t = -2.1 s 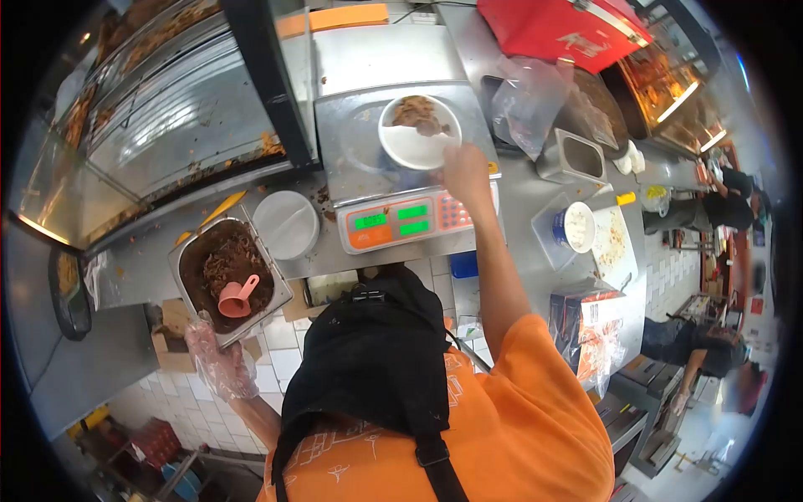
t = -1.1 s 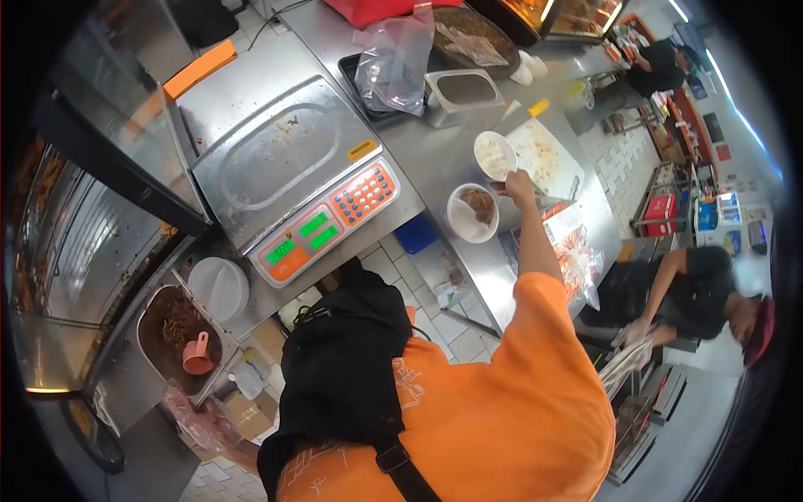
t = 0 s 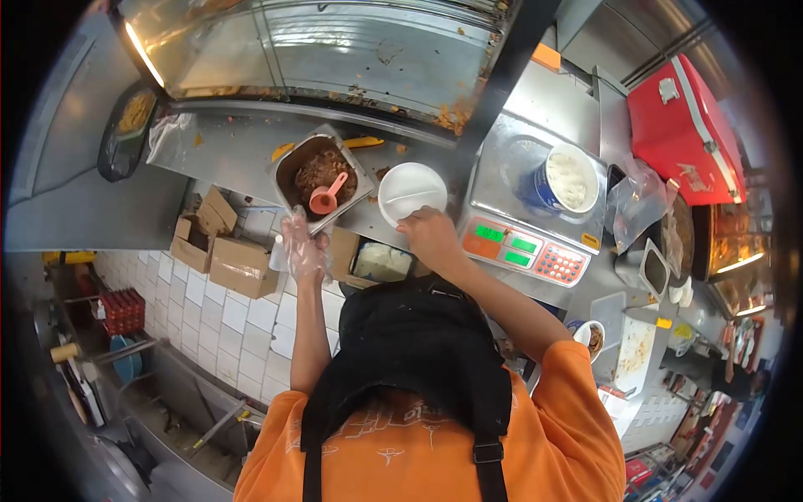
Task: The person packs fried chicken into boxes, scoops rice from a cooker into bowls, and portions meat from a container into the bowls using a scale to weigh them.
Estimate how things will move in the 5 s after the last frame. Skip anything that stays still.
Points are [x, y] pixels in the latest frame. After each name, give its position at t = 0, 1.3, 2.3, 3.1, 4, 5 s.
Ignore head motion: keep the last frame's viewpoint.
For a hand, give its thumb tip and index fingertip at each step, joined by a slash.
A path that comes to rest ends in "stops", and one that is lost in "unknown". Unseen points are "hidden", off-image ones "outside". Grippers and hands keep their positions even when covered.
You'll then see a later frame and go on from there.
white divided bowl insert: [412, 195] [425, 200] [558, 178] [573, 178] stops
pink plastic scoop: [326, 197] [326, 197] [326, 197] [320, 205] [337, 178] [356, 178]
left hand: [295, 219]/[297, 217] [395, 223]/[389, 192] [302, 244]/[290, 233] [307, 215]/[299, 210] [293, 169]/[283, 150] [334, 173]/[335, 154]
right hand: [401, 231]/[406, 228] [421, 217]/[424, 216] [536, 168]/[559, 134] [320, 206]/[321, 206] [339, 163]/[337, 177] [361, 169]/[353, 179]

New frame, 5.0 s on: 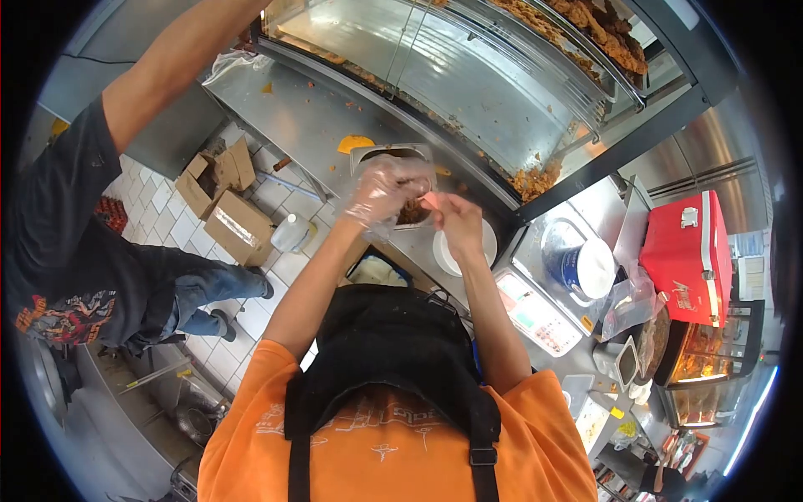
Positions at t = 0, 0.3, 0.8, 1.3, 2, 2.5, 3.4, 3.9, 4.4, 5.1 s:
steel pan of shredded meat: [397, 188] [397, 188] [397, 188] [397, 188] [397, 188] [397, 188] [414, 206] [517, 126] [539, 112] [539, 112]
pink plastic scoop: [424, 198] [417, 193] [414, 178] [590, 242] [614, 257] [601, 255] [415, 204] [530, 119] stops
sliding glass door of the warmer: hidden hidden hidden hidden hidden outside outside outside [349, 12] [516, 81]
left hand: [420, 187]/[427, 171] [411, 162]/[417, 136] [362, 134]/[382, 122] [336, 181]/[334, 168] [338, 198]/[333, 189] [346, 217]/[334, 201] [345, 219]/[349, 196] [494, 137]/[488, 120] [316, 266]/[322, 267] [360, 162]/[362, 163]
right hand: [439, 194]/[426, 199] [429, 190]/[417, 193] [441, 185]/[427, 186] [613, 275]/[604, 265] [629, 282]/[624, 274] [622, 283]/[621, 271] [476, 226]/[484, 209] [559, 313]/[559, 304] [395, 66]/[403, 63] [499, 305]/[520, 299]

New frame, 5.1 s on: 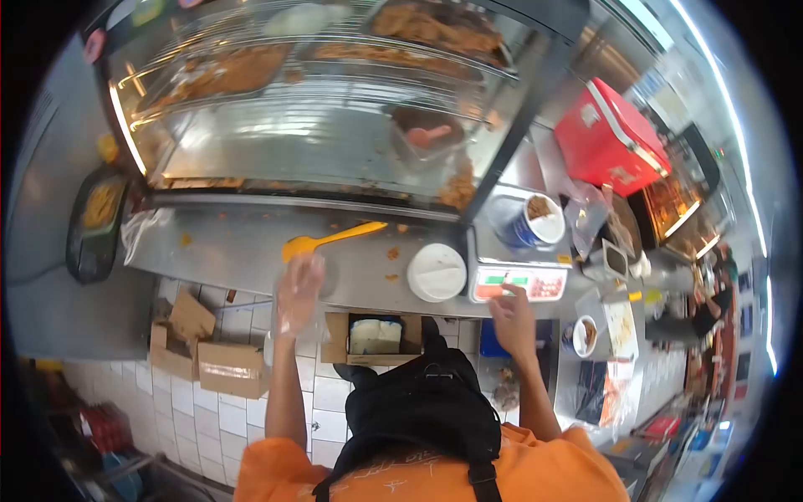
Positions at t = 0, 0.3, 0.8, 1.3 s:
blue paper bowl with meat in a divided insert: [582, 336] [582, 336] [582, 336] [592, 355]
left hand: [317, 268]/[317, 267] [217, 138]/[204, 140] [247, 140]/[220, 131] [511, 234]/[513, 224]
right hand: [493, 302]/[505, 287] [603, 351]/[607, 346] [586, 355]/[590, 356] [587, 376]/[582, 372]

